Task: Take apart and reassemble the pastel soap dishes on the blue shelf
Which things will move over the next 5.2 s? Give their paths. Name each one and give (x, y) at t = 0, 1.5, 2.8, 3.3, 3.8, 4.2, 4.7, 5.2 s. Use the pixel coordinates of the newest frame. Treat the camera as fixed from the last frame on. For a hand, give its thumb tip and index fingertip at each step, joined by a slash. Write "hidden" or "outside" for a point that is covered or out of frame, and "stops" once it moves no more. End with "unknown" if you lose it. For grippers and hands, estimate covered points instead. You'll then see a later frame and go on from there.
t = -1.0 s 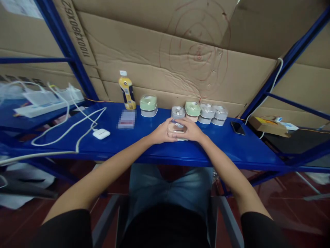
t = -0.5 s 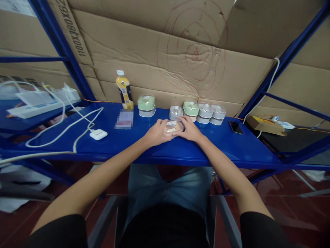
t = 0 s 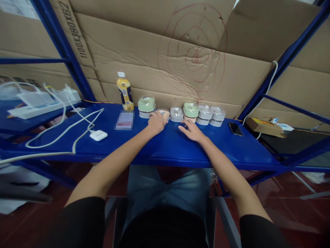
green soap dish: (146, 104) (175, 132) (175, 128) (177, 130) (177, 131) (171, 106) (179, 108) (177, 108)
grey soap dish: (145, 114) (145, 114) (145, 114) (145, 114) (145, 114) (145, 114) (145, 114) (150, 110)
left hand: (167, 122)/(156, 112) (174, 143)/(177, 122) (172, 134)/(171, 119) (177, 141)/(175, 118) (177, 143)/(177, 122) (174, 112)/(161, 101) (175, 105)/(170, 100) (153, 113)/(143, 105)
right hand: (177, 127)/(178, 123) (173, 143)/(173, 122) (183, 127)/(186, 115) (174, 142)/(171, 123) (175, 142)/(172, 123) (199, 110)/(192, 112) (192, 114)/(187, 119) (192, 114)/(186, 119)

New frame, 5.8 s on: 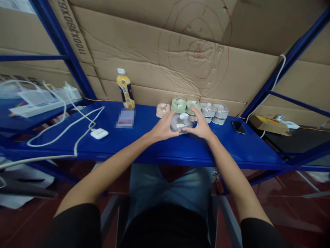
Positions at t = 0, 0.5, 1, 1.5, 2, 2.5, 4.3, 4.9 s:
peach soap dish: (163, 110) (163, 110) (163, 110) (163, 110) (163, 110) (163, 110) (158, 113) (148, 112)
green soap dish: (178, 105) (178, 105) (178, 105) (178, 105) (178, 105) (178, 105) (172, 105) (162, 104)
grey soap dish: (181, 123) (181, 128) (178, 126) (173, 119) (179, 128) (180, 129) (158, 103) (147, 102)
grey soap dish: (179, 114) (179, 114) (179, 114) (179, 114) (179, 114) (179, 114) (172, 116) (162, 115)
green soap dish: (193, 106) (193, 106) (193, 106) (193, 106) (193, 106) (193, 106) (187, 107) (177, 106)
peach soap dish: (192, 118) (192, 118) (192, 118) (192, 118) (192, 118) (192, 118) (186, 117) (176, 117)
grey soap dish: (208, 109) (208, 109) (208, 109) (208, 109) (208, 109) (208, 109) (201, 109) (192, 108)
grey soap dish: (208, 119) (208, 119) (208, 119) (208, 119) (208, 119) (208, 119) (199, 119) (190, 119)
grey soap dish: (221, 111) (221, 111) (221, 111) (221, 111) (221, 111) (221, 111) (214, 111) (205, 109)
grey soap dish: (219, 121) (219, 121) (219, 121) (219, 121) (219, 121) (219, 121) (212, 120) (201, 119)
left hand: (180, 132)/(179, 112) (178, 140)/(178, 117) (176, 130)/(177, 126) (170, 123)/(169, 119) (179, 136)/(176, 116) (179, 140)/(179, 117) (155, 101)/(151, 98) (142, 99)/(139, 98)
right hand: (181, 131)/(187, 108) (179, 135)/(180, 119) (188, 121)/(193, 109) (190, 121)/(194, 114) (178, 135)/(179, 118) (178, 137)/(177, 121) (217, 109)/(217, 107) (199, 114)/(213, 105)

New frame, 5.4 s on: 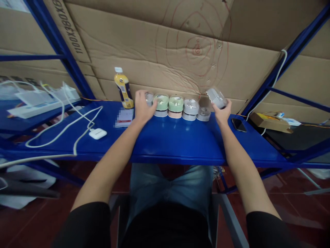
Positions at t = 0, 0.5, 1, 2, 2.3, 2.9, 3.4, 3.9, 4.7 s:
grey soap dish: (217, 98) (175, 126) (178, 128) (165, 120) (172, 122) (180, 128) (179, 128) (210, 132) (217, 115)
left hand: (158, 100)/(150, 93) (173, 135)/(173, 117) (176, 140)/(175, 116) (165, 124)/(161, 121) (171, 128)/(168, 112) (178, 140)/(177, 116) (178, 140)/(177, 116) (176, 134)/(176, 121) (176, 134)/(176, 124)
right hand: (210, 103)/(223, 97) (182, 138)/(177, 118) (177, 132)/(177, 117) (195, 133)/(195, 121) (192, 124)/(193, 112) (179, 135)/(175, 120) (176, 137)/(173, 122) (210, 138)/(213, 126) (206, 120)/(206, 109)

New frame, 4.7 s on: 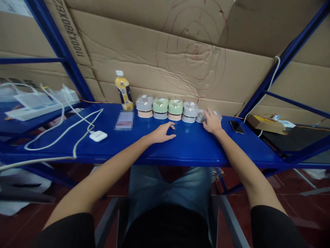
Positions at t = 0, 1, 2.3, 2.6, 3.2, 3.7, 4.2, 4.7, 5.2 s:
grey soap dish: (201, 116) (206, 130) (162, 120) (159, 122) (160, 123) (177, 129) (177, 130) (176, 131) (204, 125)
left hand: (176, 136)/(176, 126) (177, 138)/(176, 125) (163, 125)/(160, 123) (161, 130)/(158, 123) (160, 130)/(158, 120) (175, 137)/(174, 120) (176, 143)/(174, 120) (175, 143)/(174, 122) (175, 136)/(173, 126)
right hand: (205, 122)/(205, 111) (199, 131)/(208, 123) (195, 126)/(202, 117) (183, 122)/(194, 105) (191, 119)/(197, 102) (201, 142)/(201, 130) (178, 139)/(176, 122) (177, 140)/(175, 123) (202, 130)/(210, 123)

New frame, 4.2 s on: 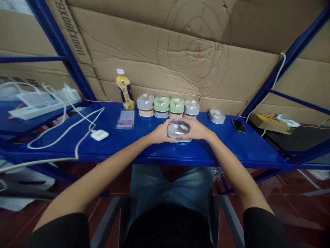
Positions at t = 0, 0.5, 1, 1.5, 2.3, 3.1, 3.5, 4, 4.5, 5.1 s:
grey soap dish: (192, 107) (192, 107) (192, 107) (191, 107) (181, 124) (176, 129) (175, 130) (170, 119) (176, 129) (176, 130)
grey soap dish: (178, 130) (177, 130) (206, 125) (206, 122) (205, 116) stops
left hand: (178, 143)/(175, 119) (177, 143)/(175, 122) (176, 136)/(175, 125) (176, 136)/(175, 126) (175, 134)/(172, 117) (175, 140)/(173, 120) (174, 137)/(173, 119) (167, 124)/(167, 123) (175, 136)/(172, 118) (175, 142)/(174, 118)
right hand: (179, 139)/(177, 122) (178, 139)/(176, 122) (203, 130)/(211, 123) (192, 110)/(200, 107) (188, 130)/(184, 116) (177, 125)/(177, 118) (180, 125)/(181, 114) (189, 119)/(191, 112) (181, 131)/(180, 116) (173, 138)/(170, 122)

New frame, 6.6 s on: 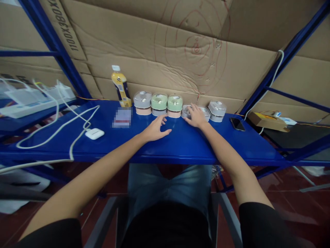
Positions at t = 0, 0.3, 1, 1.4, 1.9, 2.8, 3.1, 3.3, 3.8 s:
grey soap dish: (187, 112) (187, 114) (175, 129) (177, 129) (169, 119) (175, 127) (175, 128) (176, 128) (190, 119)
left hand: (171, 130)/(168, 117) (171, 130)/(168, 117) (172, 142)/(173, 118) (173, 137)/(175, 131) (166, 125)/(165, 120) (173, 138)/(172, 116) (173, 138)/(172, 116) (173, 138)/(172, 117) (170, 131)/(168, 119)
right hand: (184, 118)/(187, 107) (182, 119)/(188, 114) (172, 138)/(168, 119) (186, 124)/(189, 114) (186, 121)/(190, 113) (173, 138)/(167, 121) (173, 138)/(168, 120) (175, 138)/(170, 120) (188, 126)/(195, 115)

